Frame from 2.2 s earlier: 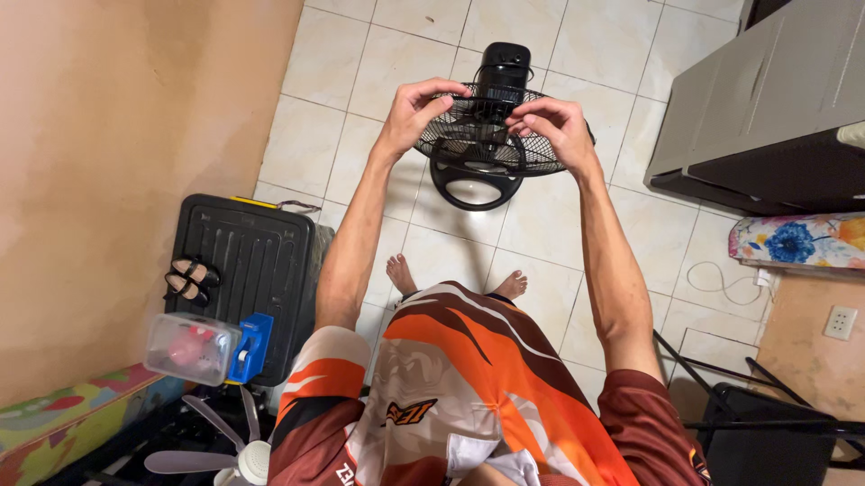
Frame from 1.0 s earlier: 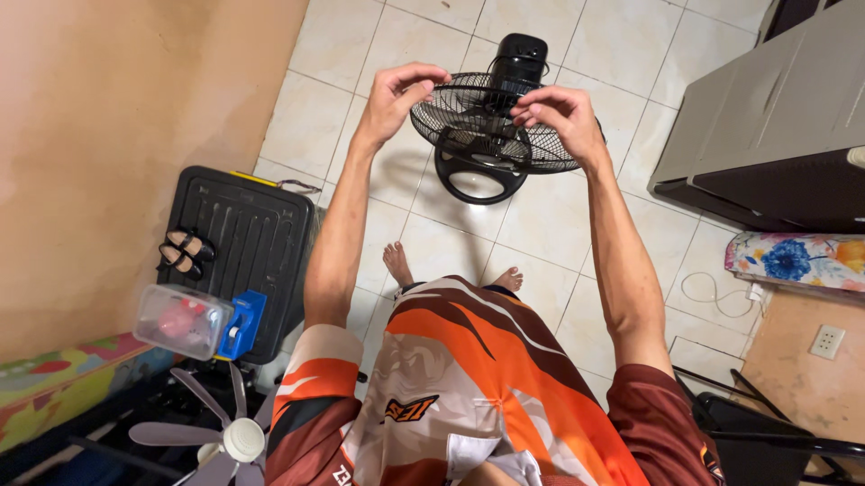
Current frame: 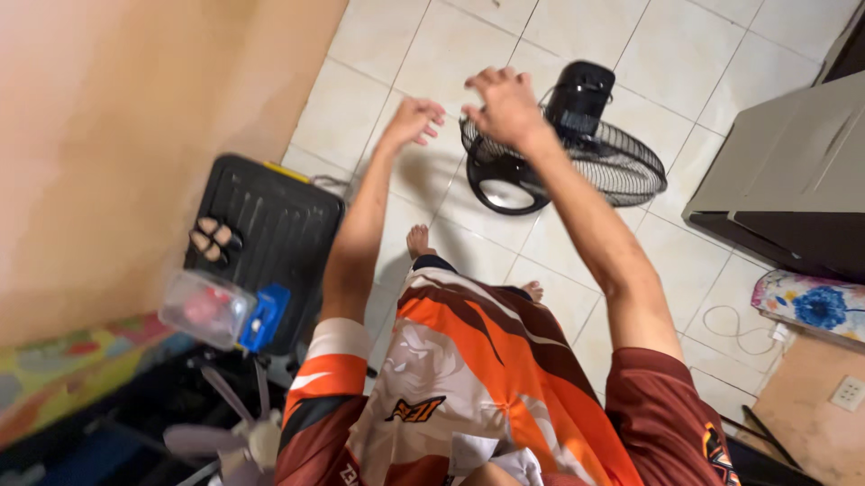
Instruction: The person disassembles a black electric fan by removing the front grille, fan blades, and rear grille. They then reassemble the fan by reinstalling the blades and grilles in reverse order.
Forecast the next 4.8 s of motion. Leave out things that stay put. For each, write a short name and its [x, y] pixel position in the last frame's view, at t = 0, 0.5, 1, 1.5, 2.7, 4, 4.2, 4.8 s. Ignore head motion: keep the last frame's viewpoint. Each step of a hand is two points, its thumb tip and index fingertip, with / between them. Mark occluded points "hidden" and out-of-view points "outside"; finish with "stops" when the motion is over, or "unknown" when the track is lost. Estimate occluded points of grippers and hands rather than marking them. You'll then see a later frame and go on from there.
black wire front fan grille: [561, 173] [553, 169] [548, 168] [546, 170] [583, 185] [556, 174] [555, 173] [552, 161]
left hand: [435, 114]/[444, 114] [453, 128]/[449, 135] [451, 123]/[455, 124] [447, 115]/[442, 121] [628, 181]/[645, 137] [619, 193]/[639, 170] [616, 197]/[642, 162] [405, 97]/[407, 93]
right hand: [466, 112]/[469, 86] [462, 124]/[464, 113] [457, 120]/[463, 112] [455, 121]/[461, 116] [703, 148]/[706, 147] [670, 183]/[675, 176] [673, 177]/[673, 177] [650, 186]/[632, 178]

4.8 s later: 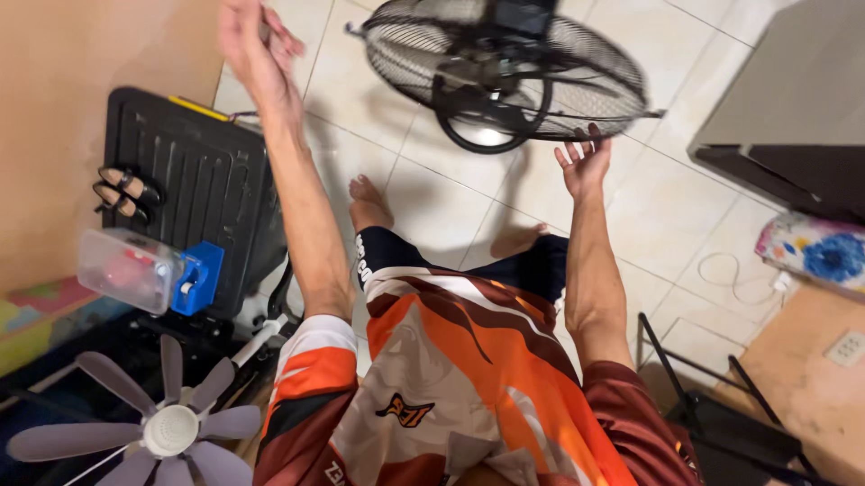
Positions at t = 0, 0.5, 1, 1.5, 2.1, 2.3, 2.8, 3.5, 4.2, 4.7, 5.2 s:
black wire front fan grille: [495, 97] [515, 117] [513, 118] [512, 121] [477, 244] [500, 280] [634, 425] outside outside outside outside
left hand: [258, 2]/outside [418, 85]/[435, 83] [421, 89]/[440, 92] [412, 75]/[435, 85] [413, 125]/[440, 133] [447, 150]/[473, 160] [611, 271]/[631, 286] outside/[780, 483] [751, 482]/[749, 471] [713, 462]/[724, 459] [717, 470]/[749, 461]
right hand: [609, 130]/[592, 120] [576, 127]/[569, 129] [561, 135]/[564, 126] [566, 137]/[553, 137] [592, 206]/[576, 207] [621, 271]/[585, 257] outside/[707, 455] outside outside outside outside

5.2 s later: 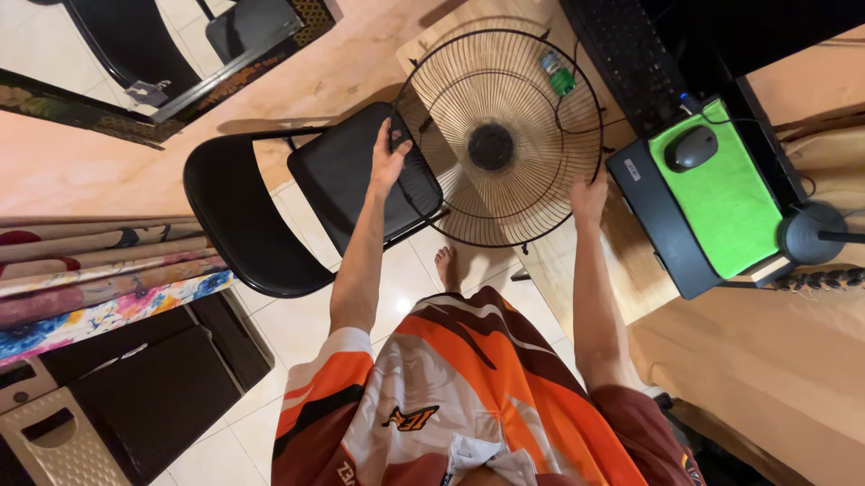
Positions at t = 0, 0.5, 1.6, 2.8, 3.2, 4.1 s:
black wire front fan grille: [491, 146] [499, 185] hidden hidden hidden hidden
left hand: [409, 143]/[388, 118] [341, 208]/[303, 182] outside outside outside outside
right hand: [577, 170]/[600, 153] [480, 201]/[491, 165] outside outside outside outside

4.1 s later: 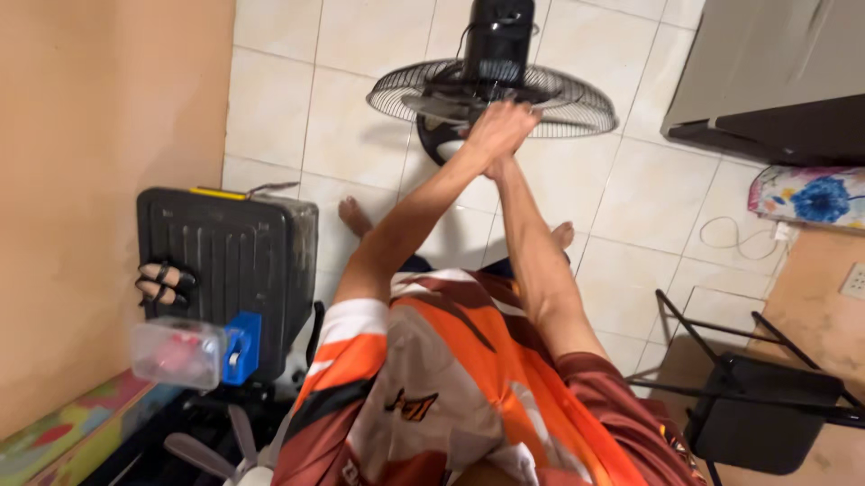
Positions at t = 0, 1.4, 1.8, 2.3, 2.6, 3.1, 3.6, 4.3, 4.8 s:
translucent gray three-blade fan propeller: [487, 111] [476, 129] stops
left hand: [515, 129]/[523, 119] [471, 137]/[467, 149] [469, 134]/[466, 143] [470, 132]/[469, 143] [470, 134]/[474, 141] [472, 132]/[480, 140] [462, 139]/[452, 136] [447, 141]/[455, 138] [444, 143]/[447, 135]
right hand: [484, 113]/[471, 116] [476, 138]/[469, 138] [484, 140]/[476, 136] [492, 138]/[473, 139] [491, 139]/[470, 139] [494, 136]/[471, 137] [493, 130]/[470, 129] stops

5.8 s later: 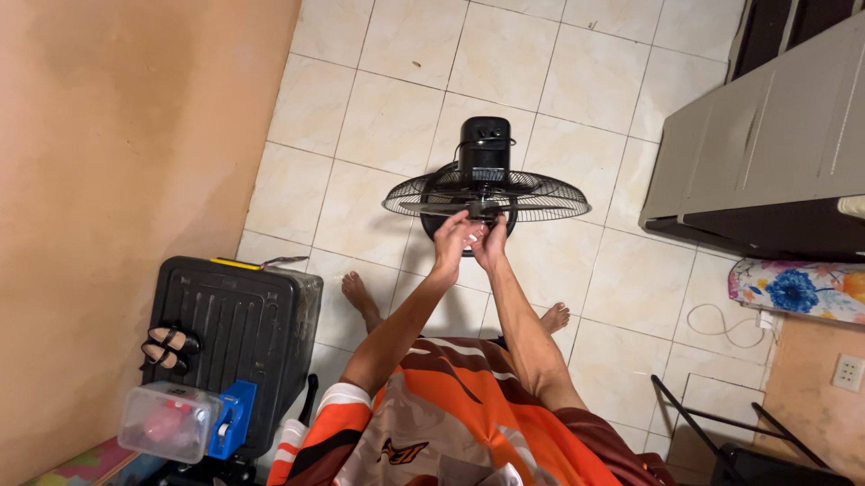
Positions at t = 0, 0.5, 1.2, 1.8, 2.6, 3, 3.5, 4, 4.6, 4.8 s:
translucent gray three-blade fan propeller: [482, 208] [482, 208] [480, 209] [483, 210] [477, 210] [478, 214] [473, 234] [534, 325] outside outside
black round blade cap: [484, 223] [483, 227] [479, 226] [483, 226] [496, 230] [493, 226] [492, 238] [571, 343] outside outside
left hand: [465, 224]/[467, 213] [464, 224]/[470, 220] [478, 223]/[460, 194] [461, 213]/[460, 207] [468, 223]/[463, 198] [471, 231]/[471, 198] [468, 242]/[469, 223] [528, 330]/[531, 303] outside outside
right hand: [502, 208]/[469, 208] [501, 208]/[473, 208] [489, 222]/[460, 221] [499, 211]/[477, 211] [492, 221]/[489, 219] [479, 232]/[492, 202] [479, 242]/[484, 224] [561, 346]/[575, 326] outside outside

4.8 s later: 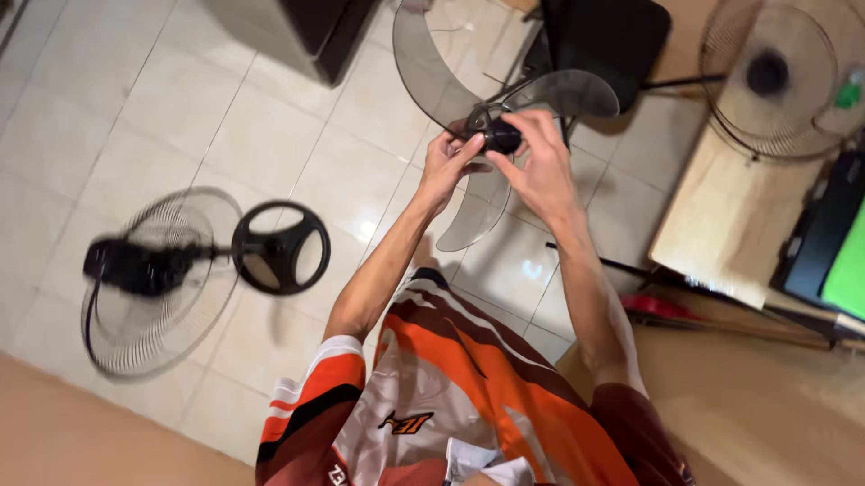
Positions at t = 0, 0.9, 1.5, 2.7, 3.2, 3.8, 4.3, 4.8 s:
translucent gray three-blade fan propeller: [487, 127] [707, 120] [645, 133] hidden hidden hidden hidden hidden
black round blade cap: [503, 135] [728, 120] [661, 130] hidden hidden hidden hidden hidden
black rear grille lock nut: [160, 274] [160, 274] [160, 274] [160, 274] [160, 274] [201, 330] [223, 361] [231, 359]
left hand: [477, 139]/[481, 126] [701, 125]/[700, 121] [647, 135]/[644, 139] [391, 245]/[385, 225] [252, 458]/[245, 452] [187, 410]/[158, 399] [170, 410]/[151, 397] [176, 401]/[163, 390]
right hand: [490, 158]/[504, 117] [700, 139]/[744, 104] [649, 143]/[675, 114] [435, 160]/[418, 146] [256, 354]/[248, 354] [219, 370]/[228, 369] [209, 364]/[214, 369] [215, 365]/[229, 370]

